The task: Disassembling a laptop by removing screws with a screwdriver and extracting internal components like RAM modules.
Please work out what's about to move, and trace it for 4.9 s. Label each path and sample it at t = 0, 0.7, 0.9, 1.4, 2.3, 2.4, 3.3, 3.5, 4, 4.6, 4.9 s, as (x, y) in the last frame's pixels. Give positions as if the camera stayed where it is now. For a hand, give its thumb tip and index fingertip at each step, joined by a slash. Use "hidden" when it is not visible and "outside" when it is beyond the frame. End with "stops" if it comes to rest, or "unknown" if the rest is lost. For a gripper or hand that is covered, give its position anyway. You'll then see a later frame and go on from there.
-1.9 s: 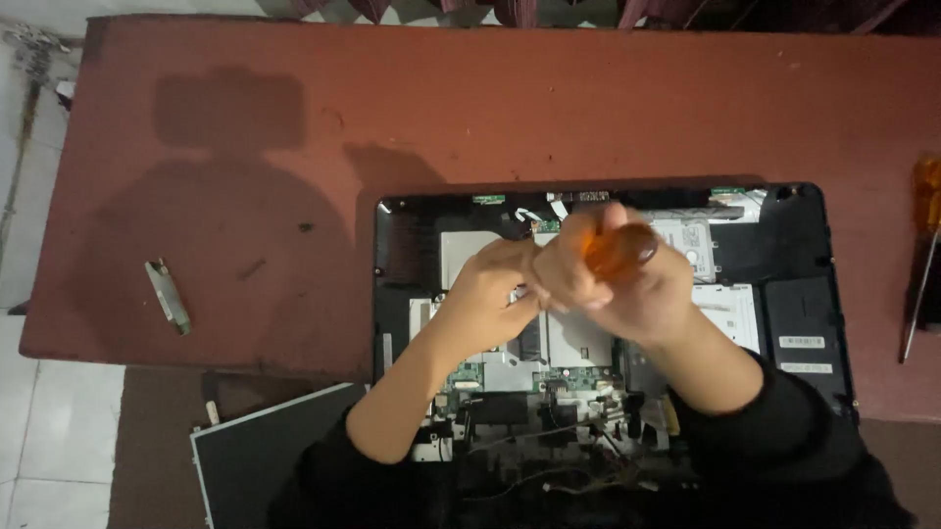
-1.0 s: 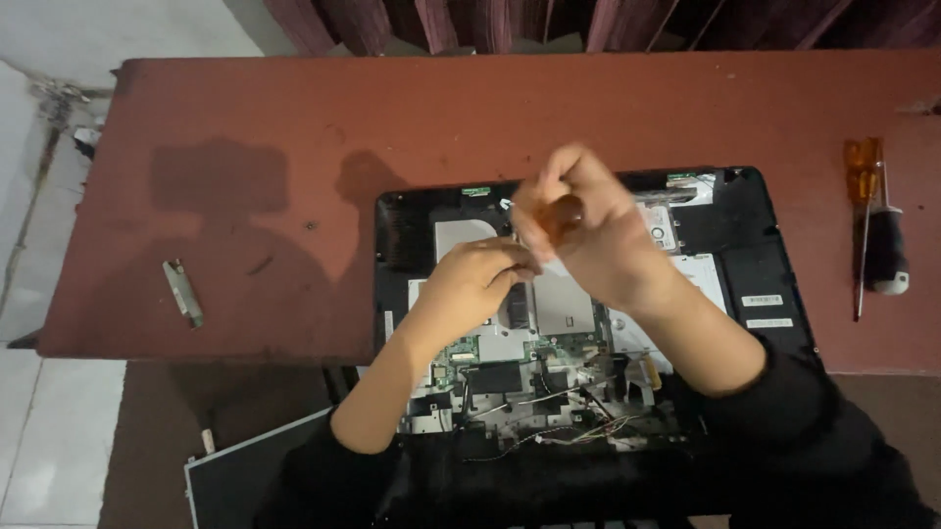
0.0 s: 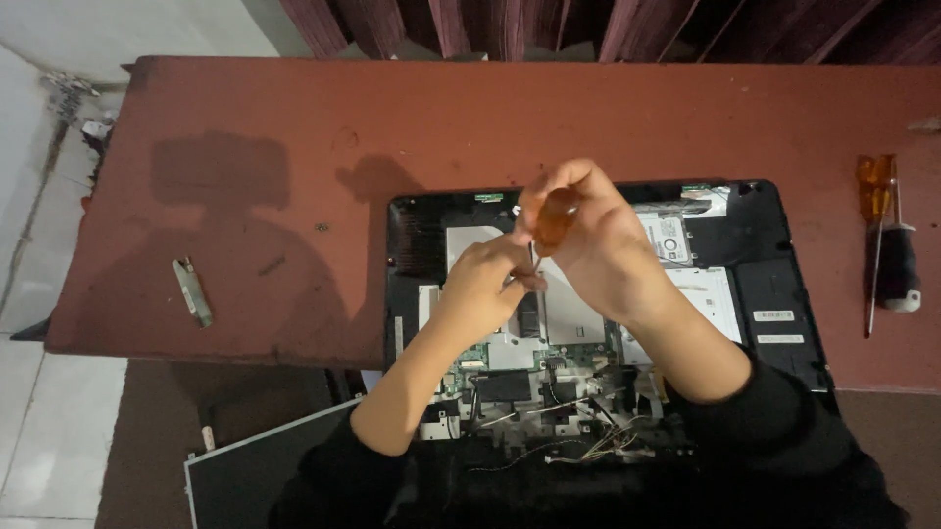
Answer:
orange-handled screwdriver: (551, 226) (590, 258) (571, 255) (563, 271) (554, 348) (534, 327) (552, 323) (554, 344) (550, 347) (562, 309) (560, 315)
left hand: (536, 281)/(534, 279) (558, 316)/(549, 320) (544, 331)/(534, 329) (539, 341)/(527, 340) (567, 376)/(574, 333) (566, 350)/(557, 317) (575, 342)/(553, 318) (572, 377)/(574, 331) (585, 338)/(534, 352) (573, 338)/(544, 306) (542, 325)/(562, 330)
right hand: (621, 216)/(544, 190) (657, 247)/(552, 265) (628, 245)/(548, 262) (612, 253)/(534, 292) (555, 258)/(525, 271) (620, 262)/(584, 244) (550, 377)/(532, 307) (618, 317)/(536, 341) (559, 370)/(534, 355) (573, 339)/(529, 298) (589, 310)/(539, 315)

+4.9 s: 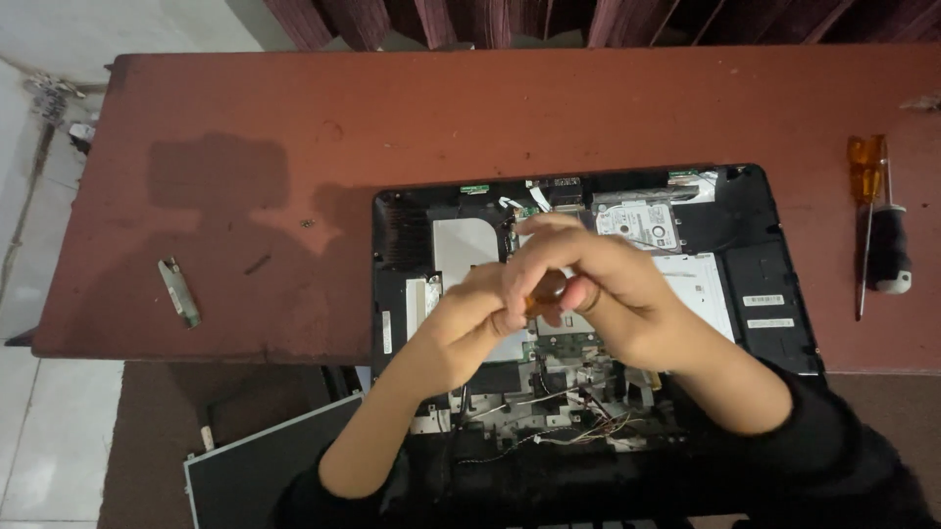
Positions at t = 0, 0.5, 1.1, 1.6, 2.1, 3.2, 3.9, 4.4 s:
orange-handled screwdriver: (541, 298) (520, 290) (550, 324) (544, 318) (548, 323) (540, 321) (563, 315) (550, 306)
left hand: (525, 309)/(547, 315) (548, 312)/(508, 305) (540, 388)/(559, 287) (546, 314)/(525, 302) (548, 340)/(522, 308) (536, 333)/(537, 343) (539, 330)/(531, 340) (542, 329)/(527, 328)
right hand: (565, 290)/(517, 298) (522, 319)/(492, 269) (514, 301)/(498, 333) (547, 318)/(533, 307) (589, 311)/(531, 315) (569, 317)/(523, 298) (648, 275)/(523, 313) (604, 267)/(504, 305)

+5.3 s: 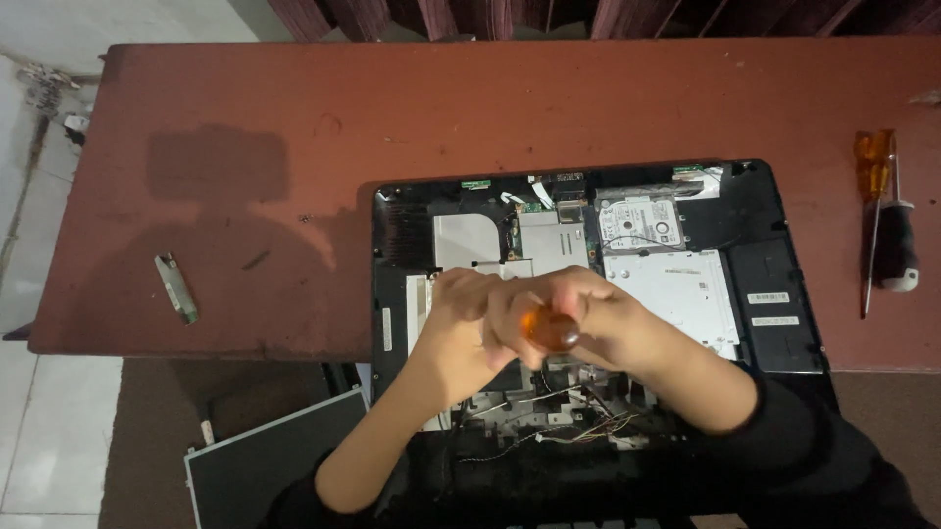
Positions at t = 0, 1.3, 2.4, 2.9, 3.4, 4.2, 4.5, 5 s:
orange-handled screwdriver: (544, 328) (608, 296) (570, 306) (585, 313) (584, 296) (575, 296) (554, 290) (637, 281)
left hand: (535, 321)/(504, 334) (556, 310)/(551, 328) (541, 328)/(557, 332) (546, 307)/(534, 340) (551, 316)/(545, 325) (554, 325)/(560, 321) (563, 327)/(559, 322) (549, 311)/(543, 287)
right hand: (555, 300)/(540, 347) (691, 269)/(588, 333) (620, 307)/(553, 301) (585, 258)/(575, 341) (616, 281)/(579, 324) (590, 361)/(574, 270) (620, 294)/(521, 251) (611, 246)/(591, 286)

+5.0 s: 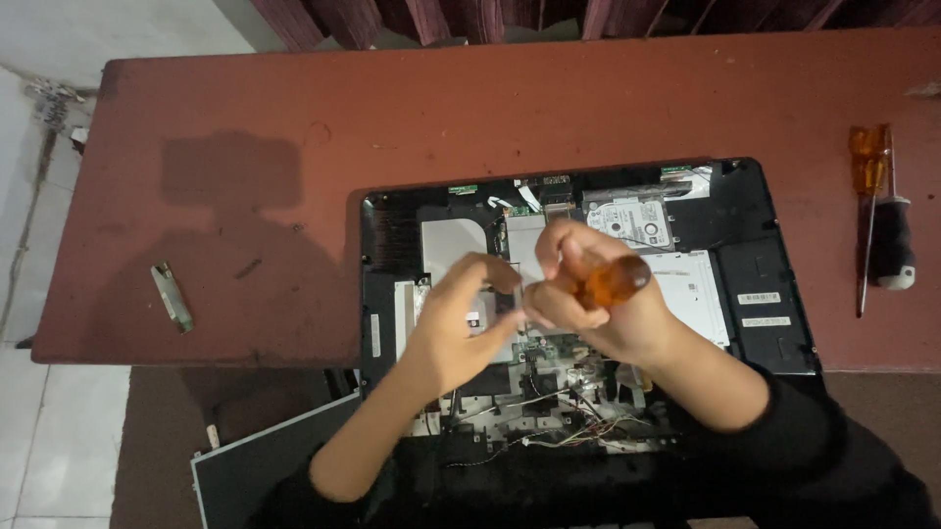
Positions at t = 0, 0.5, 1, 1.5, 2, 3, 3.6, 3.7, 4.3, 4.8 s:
orange-handled screwdriver: (600, 285) (550, 304) (533, 291) (562, 295) (562, 315) (553, 291) (570, 322) (568, 319) (570, 311) (578, 331)
left hand: (527, 314)/(519, 290) (573, 331)/(559, 286) (550, 322)/(549, 320) (549, 319)/(564, 295) (547, 324)/(558, 310) (527, 309)/(533, 327) (554, 317)/(540, 336) (555, 320)/(531, 338) (545, 317)/(520, 324) (539, 328)/(526, 337)
right hand: (573, 250)/(555, 291) (564, 245)/(530, 246) (647, 297)/(532, 309) (586, 305)/(563, 216) (593, 316)/(537, 303) (596, 324)/(555, 250) (605, 367)/(556, 308) (598, 349)/(533, 325) (588, 300)/(543, 311) (597, 281)/(554, 345)

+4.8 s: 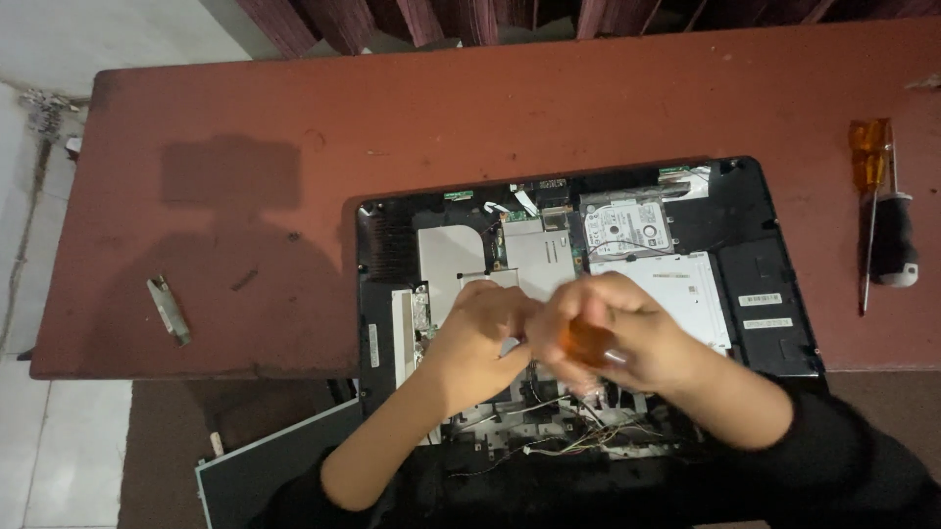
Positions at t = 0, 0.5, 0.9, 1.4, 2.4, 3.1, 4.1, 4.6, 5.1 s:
orange-handled screwdriver: (579, 341) (563, 326) (559, 322) (589, 304) (611, 368) (561, 302) (652, 298) (595, 247) (569, 224)
left hand: (540, 336)/(528, 345) (540, 329)/(524, 346) (556, 347)/(533, 346) (553, 335)/(539, 344) (547, 345)/(540, 350) (545, 333)/(530, 335) (505, 346)/(507, 311) stops
right hand: (598, 294)/(555, 359) (569, 335)/(547, 343) (565, 358)/(598, 303) (678, 296)/(581, 280) (621, 302)/(578, 370) (547, 340)/(551, 283) (673, 339)/(639, 304) (615, 273)/(655, 211) (621, 240)/(595, 207)

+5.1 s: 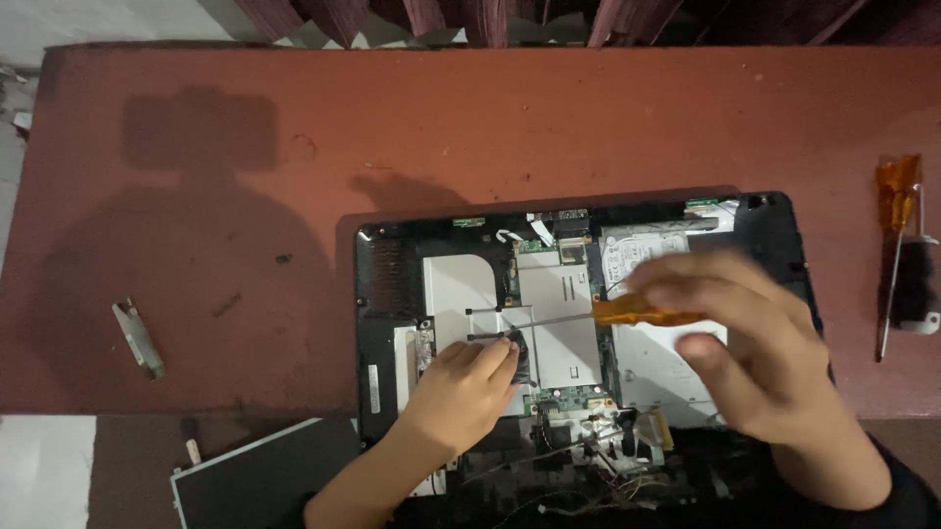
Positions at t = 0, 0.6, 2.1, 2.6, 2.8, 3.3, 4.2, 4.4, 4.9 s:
orange-handled screwdriver: (623, 310) (614, 397) (617, 451) (640, 528) (636, 515) (596, 481) (601, 481) (711, 466) (675, 438)
left hand: (516, 388)/(516, 351) (515, 384)/(515, 351) (501, 369)/(510, 343) (491, 365)/(510, 341) (505, 372)/(510, 343) (505, 374)/(513, 351) (504, 373)/(509, 349) (513, 379)/(509, 350) (516, 380)/(511, 348)
right hand: (689, 341)/(654, 292) (644, 445)/(615, 385) (695, 487)/(634, 405) outside/(594, 526) outside/(594, 494) outside/(585, 453) outside/(555, 490) (818, 516)/(654, 473) (775, 457)/(640, 453)

